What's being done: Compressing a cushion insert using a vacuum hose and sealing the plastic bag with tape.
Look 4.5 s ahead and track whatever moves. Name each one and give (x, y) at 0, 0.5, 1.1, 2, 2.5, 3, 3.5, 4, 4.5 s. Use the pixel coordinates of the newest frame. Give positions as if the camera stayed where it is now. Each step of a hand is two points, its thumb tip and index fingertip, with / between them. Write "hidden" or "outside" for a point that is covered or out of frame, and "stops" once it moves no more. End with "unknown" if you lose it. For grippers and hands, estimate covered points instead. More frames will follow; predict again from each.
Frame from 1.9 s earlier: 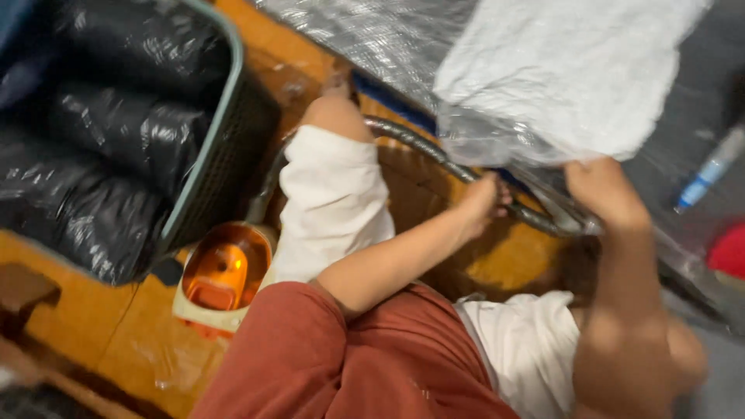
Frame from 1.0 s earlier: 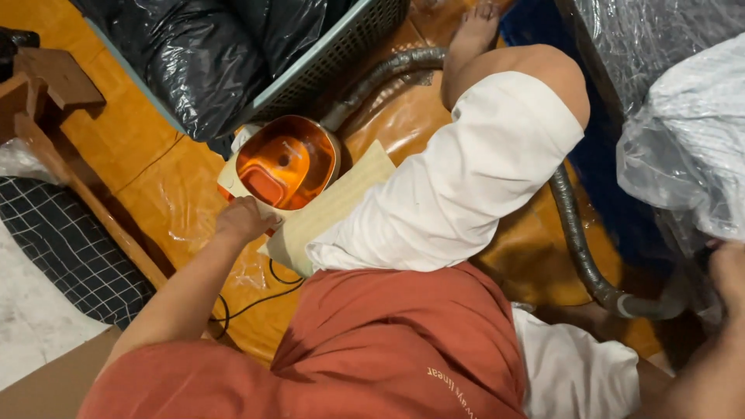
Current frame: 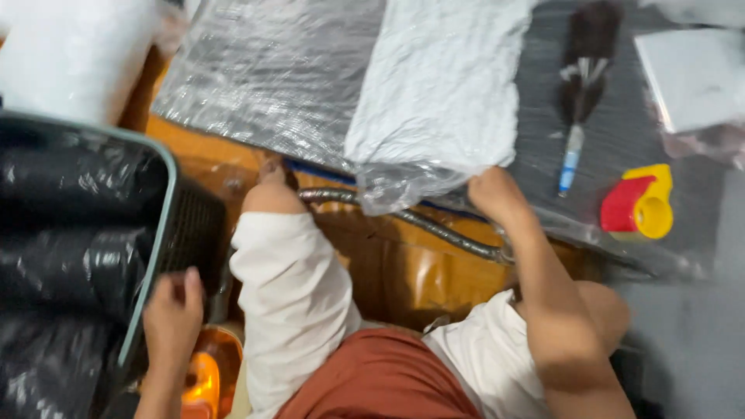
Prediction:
white cushion insert in clear plastic bag: (442, 81) (457, 89) (468, 96) (473, 96) (470, 100) (456, 30) (479, 91) (479, 86) (468, 85)
left hand: (194, 275)/(189, 285) (390, 146)/(359, 155) (401, 147)/(380, 147) (443, 137)/(411, 125) (450, 107)/(422, 115) (538, 118)/(527, 73) (456, 179)/(458, 212) (400, 135)/(393, 145) (381, 112)/(366, 113)
right hand: (477, 177)/(468, 168) (490, 194)/(483, 205) (498, 203)/(500, 205) (438, 212)/(428, 219) (439, 206)/(432, 214) (465, 179)/(480, 197) (471, 198)/(457, 216) (482, 202)/(472, 216) (486, 186)/(479, 193)

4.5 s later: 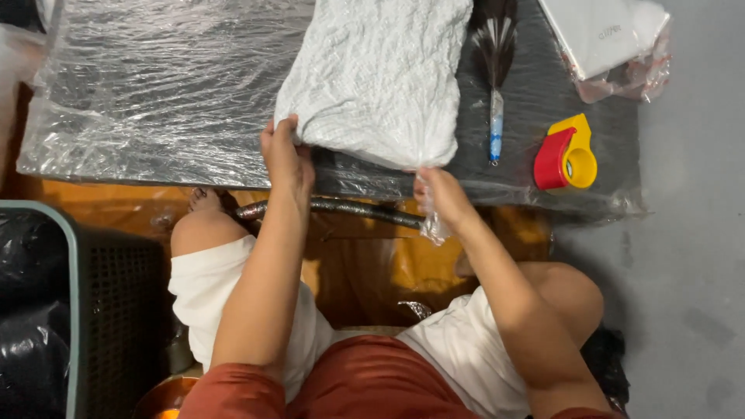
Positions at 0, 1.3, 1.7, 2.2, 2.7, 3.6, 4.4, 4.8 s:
white cushion insert in clear plastic bag: (378, 70) (376, 99) (376, 96) (403, 110) (412, 124) (371, 103) (368, 123) (367, 126)
strip of clear tape: hidden hidden hidden outside outside outside (417, 212) (420, 211)
left hand: (293, 116)/(278, 118) (419, 189)/(417, 186) (421, 192)/(417, 190) (417, 190)/(417, 194) (421, 191)/(428, 196) (420, 196)/(425, 197) (384, 189)/(422, 209) (408, 195)/(415, 216)
right hand: (420, 172)/(416, 179) (421, 208)/(422, 188) (418, 215)/(424, 194) (416, 231)/(422, 194) outside outside (439, 210)/(436, 219) (435, 205)/(430, 215)

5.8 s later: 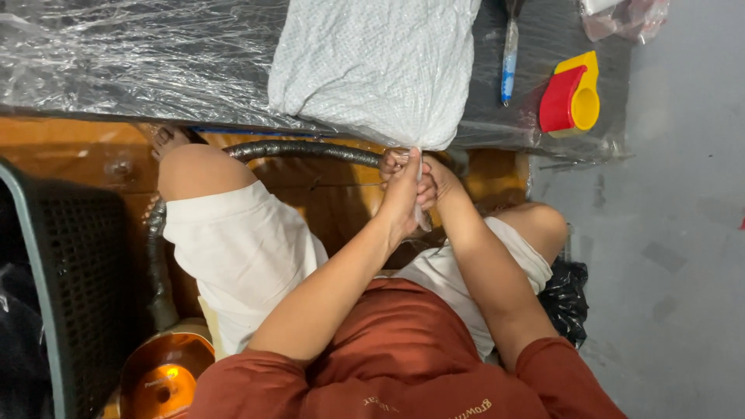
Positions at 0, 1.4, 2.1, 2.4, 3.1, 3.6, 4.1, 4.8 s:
white cushion insert in clear plastic bag: (375, 61) (378, 64) (377, 67) (378, 66) (381, 62) (387, 50) (395, 39) (418, 17)
strip of clear tape: (412, 154) (432, 160) (422, 159) (425, 159) (429, 160) (429, 157) hidden hidden
left hand: (414, 147)/(428, 170) (428, 164)/(442, 174) (421, 163)/(431, 161) (424, 169)/(424, 164) (422, 159)/(427, 174) (431, 169)/(418, 174) (416, 171)/(416, 167) (409, 169)/(456, 133)
right hand: (402, 161)/(400, 172) (455, 159)/(445, 171) (428, 170)/(425, 174) (425, 171)/(444, 156) (433, 167)/(440, 158) (423, 163)/(421, 158) (432, 168)/(434, 149) (450, 137)/(462, 143)

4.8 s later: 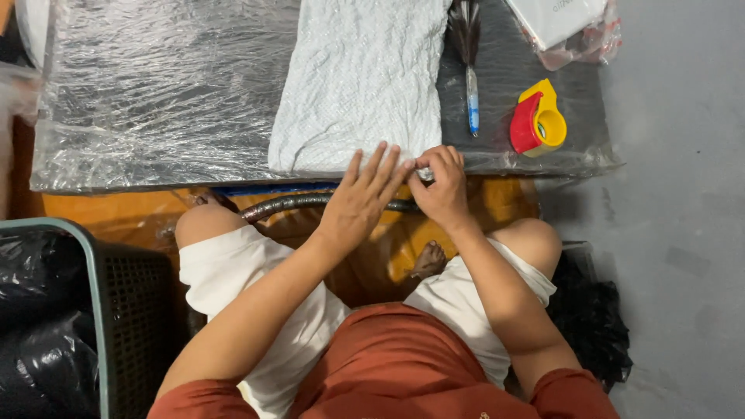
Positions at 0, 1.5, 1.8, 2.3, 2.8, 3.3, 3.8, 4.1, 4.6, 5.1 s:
white cushion insert in clear plastic bag: (363, 81) (383, 52) (394, 65) (388, 88) (385, 82) (384, 78) (381, 72) (373, 95) (379, 81) (378, 74)
left hand: (380, 198)/(409, 162) (382, 173)/(414, 130) (412, 153)/(422, 69) (408, 169)/(386, 134) (415, 163)/(419, 115) (405, 166)/(405, 119) (405, 152)/(396, 116) (413, 174)/(392, 136) (405, 120)/(387, 81) (390, 136)/(372, 88)
right hand: (411, 167)/(420, 170) (445, 113)/(463, 101) (452, 136)/(466, 129) (423, 151)/(440, 154) (426, 132)/(439, 140) (420, 131)/(434, 118) (417, 164)/(411, 92) (417, 184)/(416, 126) (412, 150)/(405, 117) (410, 128)/(408, 77)

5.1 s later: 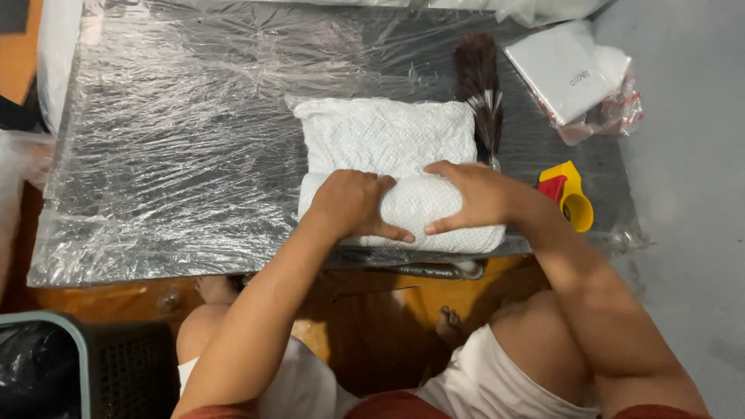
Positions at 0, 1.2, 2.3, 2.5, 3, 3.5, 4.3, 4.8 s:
white cushion insert in clear plastic bag: (396, 177) (401, 193) (405, 182) (405, 178) (401, 163) (405, 170) (409, 211) (422, 238)
left hand: (409, 245)/(388, 187) (410, 247)/(369, 195) (423, 124)/(395, 108) (412, 104)/(379, 106) (403, 88)/(383, 117) (396, 103)/(373, 120) (431, 236)/(394, 152) (425, 285)/(396, 206)
right hand: (430, 238)/(427, 176) (426, 245)/(415, 171) (407, 113)/(409, 114) (399, 105)/(404, 126) (376, 110)/(404, 121) (385, 117)/(412, 126) (413, 179)/(431, 176) (425, 231)/(444, 216)

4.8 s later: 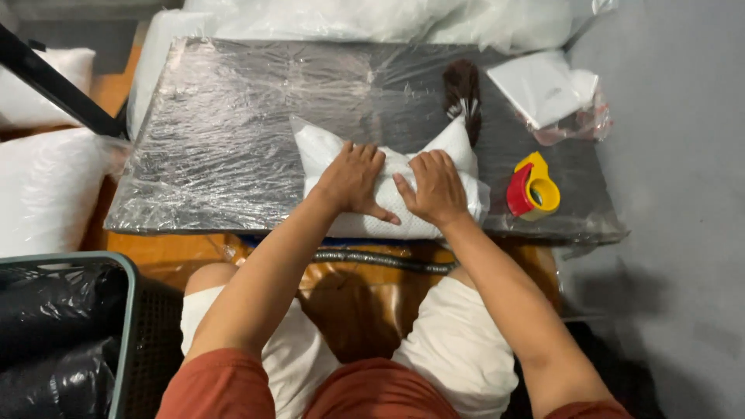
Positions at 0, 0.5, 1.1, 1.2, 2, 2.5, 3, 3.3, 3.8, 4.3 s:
white cushion insert in clear plastic bag: (393, 189) (384, 191) (388, 188) (386, 176) (389, 160) (387, 157) (385, 157) (388, 159) (388, 160) (380, 160)
red and yellow tape dispenser: (532, 187) (532, 187) (532, 187) (532, 187) (532, 187) (532, 187) (532, 187) (527, 180) (540, 186) (492, 129)
left hand: (395, 227)/(376, 166) (388, 233)/(367, 179) (383, 235)/(373, 172) (390, 224)/(374, 160) (381, 202)/(390, 153) (379, 178)/(393, 153) (373, 182)/(392, 161) stops
right hand: (394, 179)/(412, 173) (381, 218)/(402, 161) (397, 234)/(391, 168) (399, 218)/(392, 156) (408, 199)/(404, 148) (404, 198)/(403, 152) (386, 204)/(397, 150) (517, 169)/(534, 165) (518, 194)/(536, 192) (486, 97)/(488, 102)

